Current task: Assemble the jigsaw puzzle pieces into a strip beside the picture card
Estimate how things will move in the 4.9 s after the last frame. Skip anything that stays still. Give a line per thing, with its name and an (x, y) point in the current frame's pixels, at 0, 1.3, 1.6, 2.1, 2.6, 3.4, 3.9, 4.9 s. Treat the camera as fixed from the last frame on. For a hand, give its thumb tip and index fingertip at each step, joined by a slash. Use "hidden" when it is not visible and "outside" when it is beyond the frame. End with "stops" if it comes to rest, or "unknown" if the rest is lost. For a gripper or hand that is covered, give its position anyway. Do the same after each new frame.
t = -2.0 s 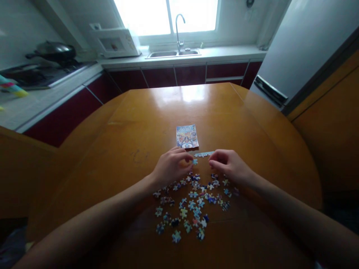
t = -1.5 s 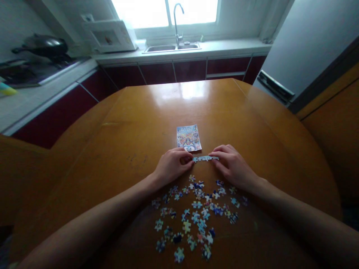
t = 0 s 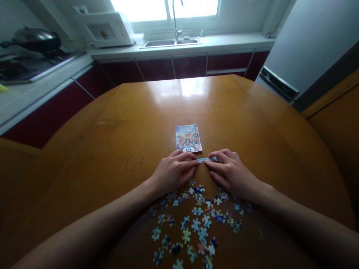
left hand: (195, 168)/(201, 166) (189, 162)/(195, 159) (182, 157)/(184, 157) (186, 162)/(186, 165) (188, 165)/(190, 167) stops
right hand: (211, 171)/(203, 164) (214, 167)/(207, 165) (226, 154)/(221, 154) (229, 156)/(228, 160) (225, 159)/(223, 163) (224, 158)/(221, 162) stops

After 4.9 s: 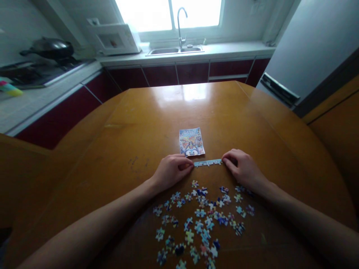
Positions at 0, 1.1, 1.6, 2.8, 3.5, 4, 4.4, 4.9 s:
left hand: (191, 166)/(192, 169) (188, 165)/(187, 167) (177, 148)/(178, 154) (174, 184)/(177, 181) (176, 201)/(179, 197) (176, 189)/(179, 190) (180, 190)/(188, 188) (187, 199)/(193, 192)
right hand: (224, 159)/(223, 163) (226, 160)/(225, 162) (228, 159)/(225, 161) (229, 159)/(227, 161) (229, 159)/(227, 161) (229, 159)/(227, 161) (229, 160)/(227, 161) (218, 183)/(215, 186)

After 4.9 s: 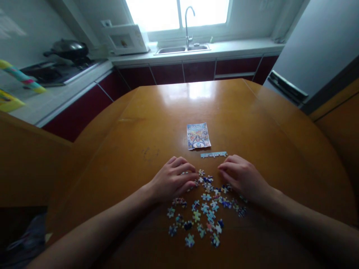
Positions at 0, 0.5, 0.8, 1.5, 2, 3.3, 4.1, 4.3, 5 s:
left hand: (194, 183)/(200, 178) (193, 183)/(200, 181) (197, 191)/(208, 180) (194, 192)/(208, 184) (197, 199)/(210, 190) (194, 189)/(206, 185) (194, 188)/(206, 185) (194, 189)/(206, 185) (186, 169)/(195, 165)
right hand: (222, 172)/(219, 174) (224, 169)/(221, 172) (228, 157)/(226, 159) (239, 145)/(237, 147) (240, 145)/(237, 146) (230, 200)/(233, 200) (234, 196)/(233, 198) (236, 207)/(238, 207) (242, 157)/(242, 158)

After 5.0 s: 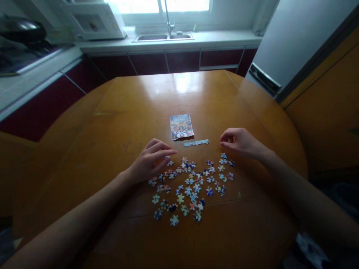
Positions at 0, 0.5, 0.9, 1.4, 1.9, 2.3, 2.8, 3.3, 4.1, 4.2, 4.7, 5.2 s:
purple-pink puzzle piece: (231, 176) (231, 176) (231, 176) (231, 176) (231, 176) (231, 176) (231, 176) (224, 167) (214, 154) (213, 153) stops
left hand: (169, 159)/(177, 153) (159, 142)/(164, 142) stops
right hand: (222, 144)/(222, 144) (225, 146)/(226, 149) (221, 149)/(221, 153) (225, 144)/(226, 147) (217, 146)/(220, 153) (217, 143)/(218, 150) (233, 170)/(234, 169) (230, 174)/(227, 178) (211, 160)/(216, 156) (210, 161)/(215, 157) (210, 160)/(214, 155) (210, 155)/(206, 153)

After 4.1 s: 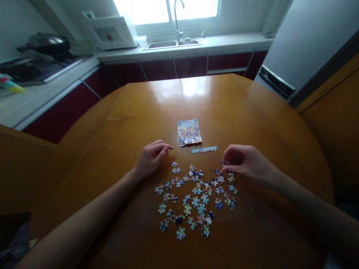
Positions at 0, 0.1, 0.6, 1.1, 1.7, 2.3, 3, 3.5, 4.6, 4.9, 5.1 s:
purple-pink puzzle piece: (224, 163) (223, 163) (221, 161) (221, 160) (219, 160) (222, 157) (228, 157) stops
pale multicolored puzzle piece: (159, 190) (159, 190) (159, 190) (159, 190) (159, 190) (159, 190) (159, 190) (159, 190) (159, 190) (159, 193) (152, 180)
left hand: (168, 148)/(173, 150) (168, 148)/(173, 150) (168, 148)/(173, 150) (169, 149)/(173, 151) (169, 149)/(173, 151) (168, 150)/(173, 152) (169, 150)/(173, 152) (170, 150)/(174, 152) (159, 197)/(161, 189) (159, 195)/(160, 190) (153, 184)/(154, 179)
right hand: (221, 170)/(226, 165) (220, 171)/(226, 166) (219, 170)/(224, 164) (220, 165)/(215, 162) (220, 166)/(216, 158) (222, 162)/(218, 158) (234, 158)/(224, 159) (232, 154)/(227, 153) (226, 152)/(224, 152) stops

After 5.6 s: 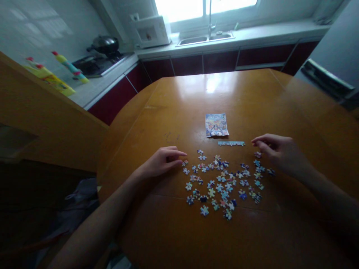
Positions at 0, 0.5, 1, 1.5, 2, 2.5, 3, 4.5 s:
left hand: (182, 162)/(187, 158) (186, 159)/(189, 157) (182, 151)/(186, 152) (179, 146)/(182, 147) (179, 145)/(181, 146) (180, 146)/(183, 146) (179, 145)/(182, 146) (192, 172)/(195, 171)
right hand: (257, 144)/(253, 145) (258, 142)/(253, 144) (260, 139)/(256, 141) (261, 137)/(256, 140) (255, 146)/(250, 147) (237, 192)/(234, 193) (232, 205)/(228, 205) (252, 149)/(250, 152)

